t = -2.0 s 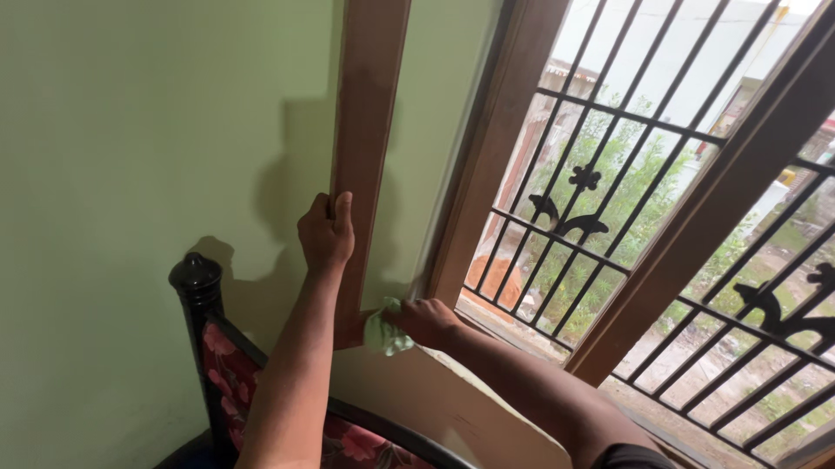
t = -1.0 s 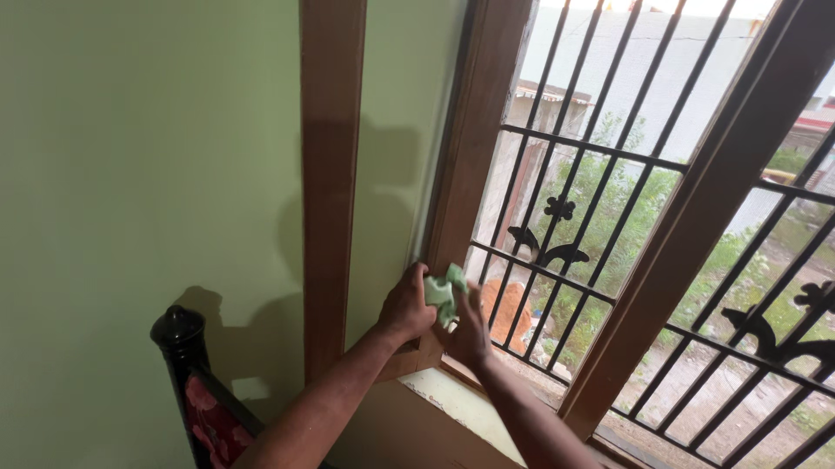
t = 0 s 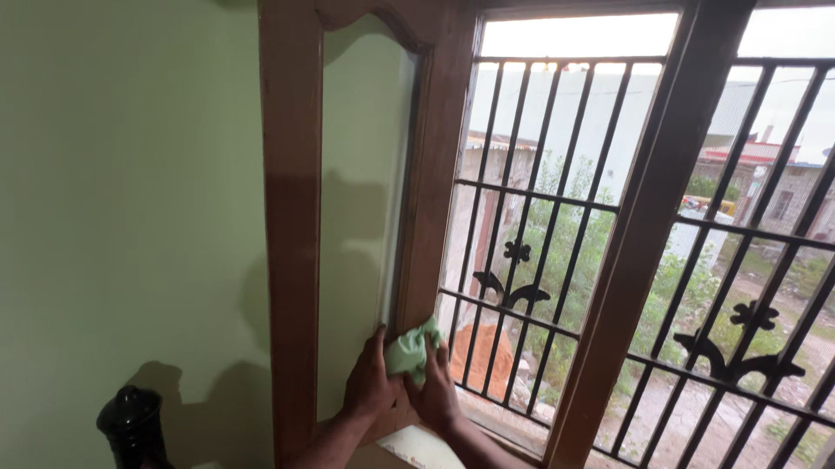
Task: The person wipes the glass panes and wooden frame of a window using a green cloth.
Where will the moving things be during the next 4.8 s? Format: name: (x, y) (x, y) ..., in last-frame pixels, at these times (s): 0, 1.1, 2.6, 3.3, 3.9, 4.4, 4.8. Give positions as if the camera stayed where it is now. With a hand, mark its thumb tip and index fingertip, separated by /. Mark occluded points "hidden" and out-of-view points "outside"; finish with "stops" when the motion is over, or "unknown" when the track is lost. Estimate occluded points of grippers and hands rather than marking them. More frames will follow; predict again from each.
green cloth: (411, 352) (419, 347) (517, 326) (455, 308) (484, 320) (507, 270) (496, 273)
left hand: (401, 373)/(382, 326) (405, 374)/(387, 320) (447, 374)/(477, 337) (450, 384)/(459, 343) (441, 374)/(458, 335) (445, 373)/(459, 341) (444, 373)/(458, 346)
right hand: (408, 373)/(430, 332) (410, 372)/(418, 333) (517, 342)/(515, 324) (462, 322)/(452, 304) (478, 319)/(489, 317) (509, 275)/(510, 261) (497, 286)/(504, 271)

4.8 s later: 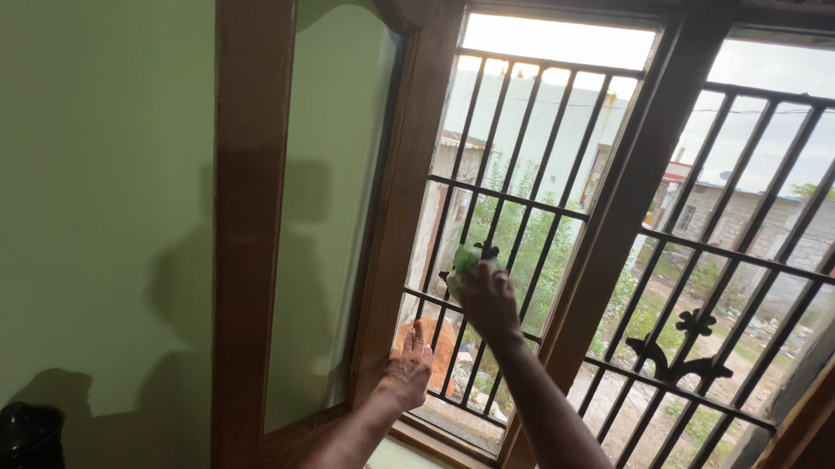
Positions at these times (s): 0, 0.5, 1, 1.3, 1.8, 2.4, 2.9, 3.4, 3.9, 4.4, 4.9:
green cloth: (465, 270) (448, 274) (433, 279) (418, 274) (432, 294) (491, 304) (508, 341) (519, 329) (548, 295) (585, 323) (610, 353)
left hand: (405, 373)/(421, 344) (403, 371)/(411, 362) (404, 367)/(413, 350) (408, 370)/(416, 341) (415, 372)/(421, 338) (447, 363)/(453, 311) (477, 369)/(495, 348) (506, 376)/(508, 344) (532, 370)/(540, 339) (581, 392)/(570, 378) (576, 383)/(583, 378)
right hand: (465, 283)/(472, 267) (447, 280)/(447, 268) (432, 290)/(433, 286) (410, 291)/(410, 285) (439, 306)/(434, 297) (495, 309)/(498, 297) (510, 343)/(518, 340) (533, 339)/(537, 327) (558, 324)/(557, 295) (599, 339)/(605, 318) (605, 365)/(606, 347)

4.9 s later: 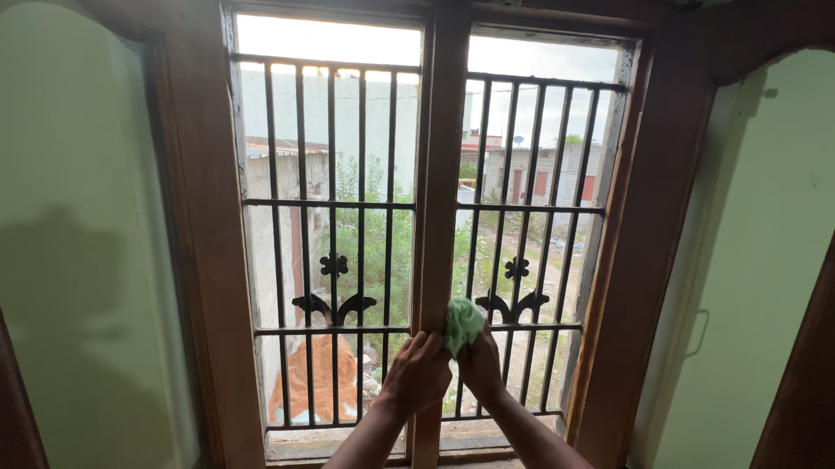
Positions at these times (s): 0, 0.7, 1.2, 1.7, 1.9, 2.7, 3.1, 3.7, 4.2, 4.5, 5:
green cloth: (462, 323) (454, 306) (460, 270) (456, 331) (461, 333) (478, 314) (525, 318) (498, 321) (530, 314) (511, 312) (551, 326)
left hand: (442, 362)/(447, 355) (445, 371)/(442, 366) (447, 371)/(443, 367) (449, 372)/(448, 364) (450, 374)/(445, 365) (467, 347)/(488, 318) (468, 353)/(484, 314) (473, 362)/(479, 328) (475, 359)/(481, 321) (470, 359)/(479, 321) (467, 359)/(476, 321)
right hand: (461, 334)/(458, 319) (456, 318)/(452, 296) (463, 275)/(463, 259) (459, 346)/(459, 328) (466, 334)/(472, 326) (459, 347)/(461, 325) (524, 335)/(530, 316) (493, 336)/(498, 320) (527, 304)/(536, 287) (503, 325)/(509, 311) (556, 343)/(562, 336)

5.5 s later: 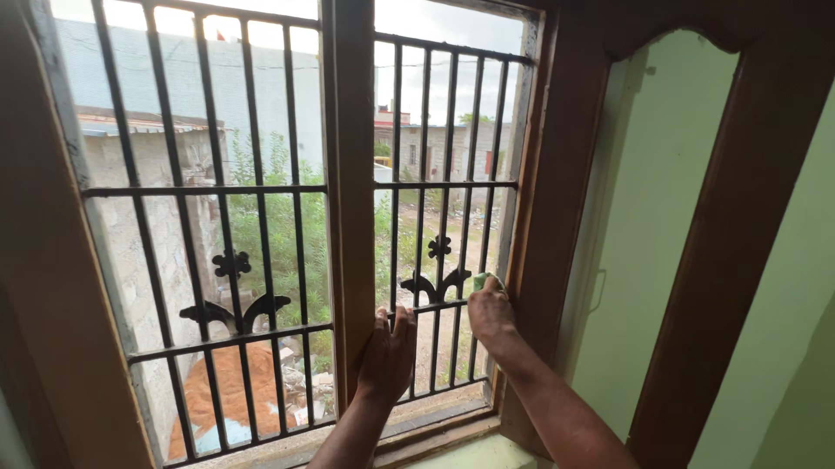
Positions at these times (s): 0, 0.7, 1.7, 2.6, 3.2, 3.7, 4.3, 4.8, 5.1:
green cloth: (483, 283) (479, 305) (486, 318) (507, 276) (508, 325) (518, 238) (539, 197) (528, 325) (566, 213)
left hand: (401, 348)/(404, 307) (414, 344)/(433, 301) (422, 386)/(446, 342) (443, 391)/(462, 345) (455, 385)/(481, 335) (519, 398)/(548, 350) (527, 415)/(540, 360) stops
right hand: (478, 308)/(488, 291) (486, 329)/(473, 308) (494, 333)/(496, 330) (518, 279)/(510, 267) (524, 335)/(515, 328) (534, 264)/(520, 245) (552, 220)/(554, 193) (544, 345)/(549, 331) (580, 242)/(580, 218)

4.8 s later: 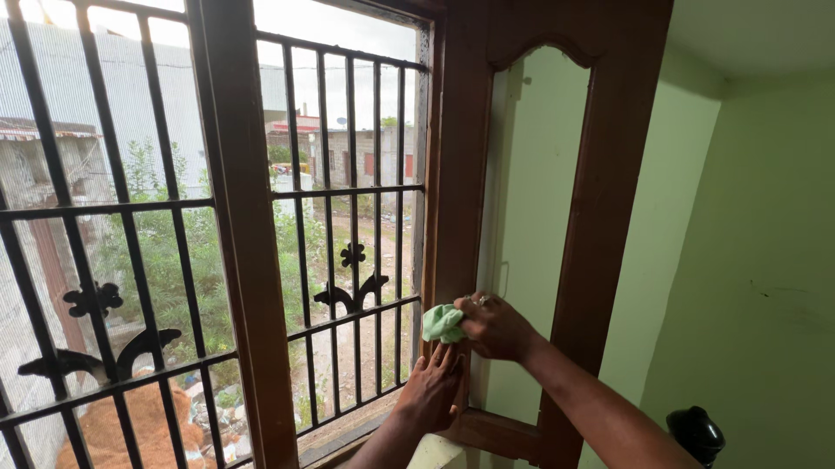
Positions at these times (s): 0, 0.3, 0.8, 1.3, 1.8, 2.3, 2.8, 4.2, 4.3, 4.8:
green cloth: (444, 323) (467, 215) (461, 322) (470, 291) (462, 321) (558, 286) (583, 234) (557, 336) (556, 327) (599, 162)
left hand: (452, 412)/(460, 355) (452, 410)/(462, 356) (454, 409)/(457, 364) (452, 411)/(463, 359) (453, 405)/(458, 355) (476, 379)/(494, 338) (521, 390)/(539, 336) (496, 388)/(511, 343) (491, 378)/(505, 334) (473, 371)/(493, 330)
right hand: (459, 340)/(462, 326) (481, 241)/(479, 219) (469, 344)/(478, 318) (483, 270)/(481, 251) (483, 327)/(475, 321) (561, 329)/(553, 321) (585, 259)/(585, 232) (561, 353)/(549, 337) (562, 338)/(552, 326) (606, 174)/(615, 152)

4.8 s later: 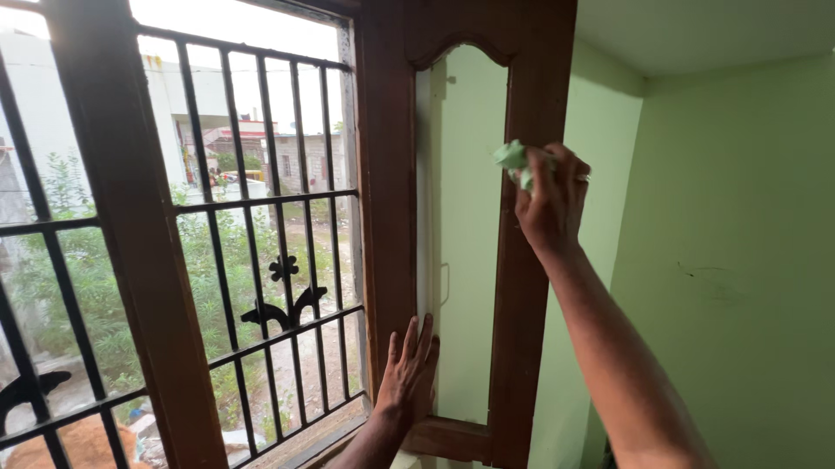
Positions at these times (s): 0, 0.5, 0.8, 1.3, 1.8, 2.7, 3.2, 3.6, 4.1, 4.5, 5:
green cloth: (515, 162) (492, 239) (403, 323) (363, 201) (357, 329) (338, 355) (327, 339) (328, 355) (319, 349) (303, 396) (287, 367)
left hand: (415, 382)/(433, 336) (416, 382)/(420, 333) (410, 389)/(408, 338) (384, 397)/(390, 340) (343, 386)/(337, 333) (314, 401)/(317, 373) (309, 408)/(309, 385) (299, 409)/(295, 358) (294, 407)/(256, 368) (301, 410)/(259, 373) (318, 411)/(271, 371)
right hand: (524, 173)/(529, 151) (501, 267)/(496, 244) (427, 321)/(406, 316) (381, 203)/(364, 189) (359, 348)/(355, 334) (342, 339)/(339, 336) (318, 331)/(338, 315) (325, 377)/(332, 343) (323, 355)/(326, 335) (297, 404)/(297, 403) (258, 419)/(256, 379)

